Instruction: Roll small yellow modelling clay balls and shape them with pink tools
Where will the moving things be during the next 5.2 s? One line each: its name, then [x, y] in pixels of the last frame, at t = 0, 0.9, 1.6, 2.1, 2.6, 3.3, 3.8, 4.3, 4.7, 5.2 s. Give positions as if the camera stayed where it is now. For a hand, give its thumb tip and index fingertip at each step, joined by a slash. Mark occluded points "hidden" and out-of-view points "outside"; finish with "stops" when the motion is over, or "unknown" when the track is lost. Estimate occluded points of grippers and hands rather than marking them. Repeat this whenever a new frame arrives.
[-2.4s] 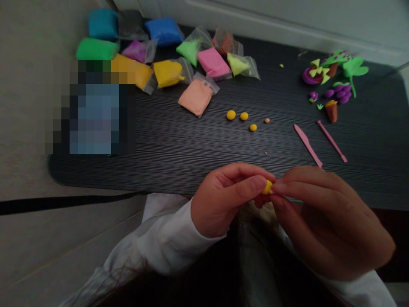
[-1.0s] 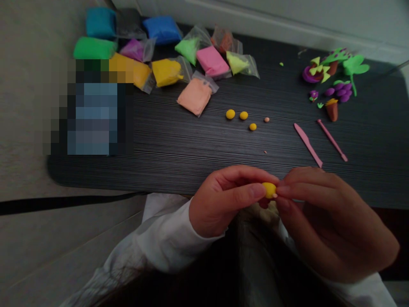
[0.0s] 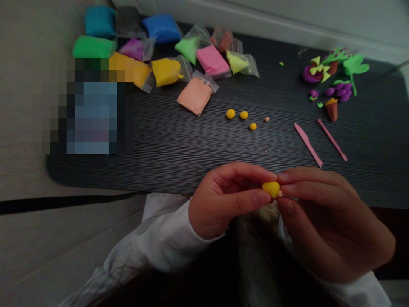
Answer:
yellow clay ball: [272, 189] [270, 191] [271, 196] [270, 193] [270, 188] [270, 182] [274, 184] [275, 139] [270, 139] [270, 140]
left hand: [269, 199]/[272, 178] [269, 196]/[275, 182] [269, 199]/[274, 185] [269, 196]/[275, 182] [266, 187]/[276, 177] [268, 186]/[269, 175] [273, 190]/[269, 160] [229, 91]/[233, 90] outside [124, 1]/outside
right hand: [279, 203]/[280, 194] [282, 213]/[281, 217] [280, 209]/[280, 197] [276, 207]/[280, 196] [268, 201]/[276, 176] [267, 198]/[278, 175] [267, 196]/[272, 178] [275, 146]/[274, 139] [270, 145]/[270, 139] [271, 145]/[271, 139]

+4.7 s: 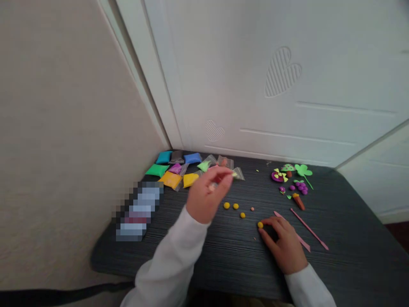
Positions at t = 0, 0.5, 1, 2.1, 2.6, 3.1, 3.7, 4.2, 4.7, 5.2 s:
bag of black clay: [177, 157] [180, 158] hidden [255, 203] [249, 213] [241, 230] [243, 246] [241, 261] [243, 253] [246, 241]
left hand: [229, 178]/[231, 175] [180, 154]/[176, 149] unknown
right hand: [262, 230]/[261, 224] [262, 231]/[262, 225] [263, 230]/[262, 224] [265, 234]/[262, 220] [278, 259]/[282, 249] [266, 259]/[259, 249] [265, 263]/[267, 268] [264, 272]/[260, 282] [256, 270]/[260, 279] [256, 283]/[253, 291]

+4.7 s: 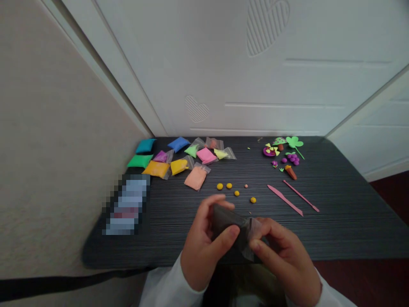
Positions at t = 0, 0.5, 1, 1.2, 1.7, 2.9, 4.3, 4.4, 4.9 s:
bag of black clay: [236, 229] [239, 218] [240, 236] [240, 235] [240, 237] [249, 273] [249, 281] [245, 277] [216, 235]
left hand: [236, 227]/[224, 207] [242, 250]/[246, 253] [237, 255]/[234, 275] [237, 252]/[234, 271] [230, 252]/[228, 265] outside/[259, 248] outside/[261, 253] [265, 303]/[258, 247] [229, 239]/[232, 225]
right hand: [250, 242]/[254, 250] [250, 254]/[248, 261] [255, 256]/[257, 266] [255, 253]/[258, 263] [252, 246]/[254, 254] [267, 267]/[271, 282] [270, 273]/[269, 283] [268, 273]/[268, 281] [268, 262]/[267, 271]

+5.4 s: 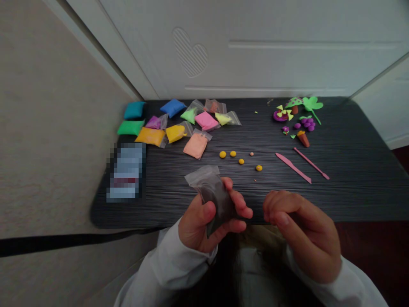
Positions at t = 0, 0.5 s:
bag of black clay: [213, 198] [209, 191]
left hand: [214, 208]/[229, 186] [230, 206]/[224, 188]
right hand: [275, 220]/[274, 228] [308, 163]/[310, 158]

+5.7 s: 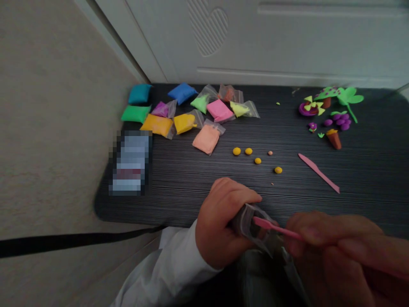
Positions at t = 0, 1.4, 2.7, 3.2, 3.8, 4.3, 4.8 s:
bag of black clay: [251, 224] [234, 206] [235, 210] [236, 209] [235, 203] [221, 185] [189, 163]
thin pink sculpting tool: [332, 251] [303, 217] [310, 246] [297, 220] [313, 208] [348, 204] [325, 196]
left hand: [274, 233]/[265, 205] [254, 224]/[252, 195] [253, 218]/[247, 197] [252, 216]/[247, 196] [256, 214]/[248, 188] [236, 193]/[225, 168] [204, 169]/[190, 144]
right hand: [332, 254]/[356, 252] [283, 219]/[292, 204] [274, 237]/[289, 232] [283, 220]/[297, 214] [321, 207]/[327, 199] [352, 203]/[360, 195] [327, 195]/[331, 189]

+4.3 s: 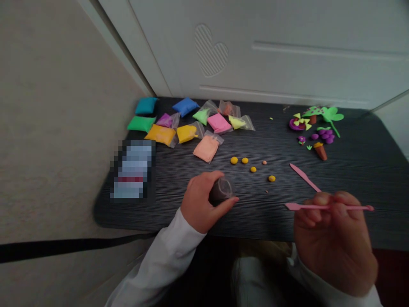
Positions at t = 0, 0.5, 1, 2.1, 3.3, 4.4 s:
bag of black clay: [220, 191] [191, 170] [189, 174] stops
thin pink sculpting tool: [329, 207] [316, 202] [335, 230] [330, 229] [358, 199] [295, 186]
left hand: [234, 199]/[224, 176] [204, 177]/[192, 153] [275, 224]/[270, 209] [265, 213]/[260, 211] [247, 201]/[241, 204] [230, 179]/[234, 195]
right hand: [332, 206]/[337, 200] [314, 201]/[317, 195] [322, 229]/[334, 225] [321, 229]/[333, 225] [358, 194]/[362, 187] [288, 183]/[291, 175]

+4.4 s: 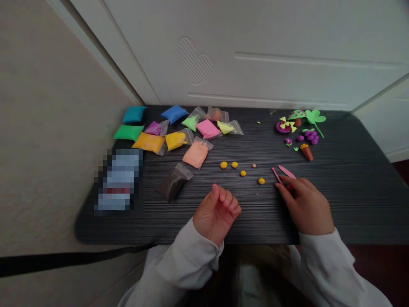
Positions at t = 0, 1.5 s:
left hand: [218, 185]/[223, 202] [221, 203]/[255, 204]
right hand: [278, 186]/[281, 177] [254, 212]/[252, 205]

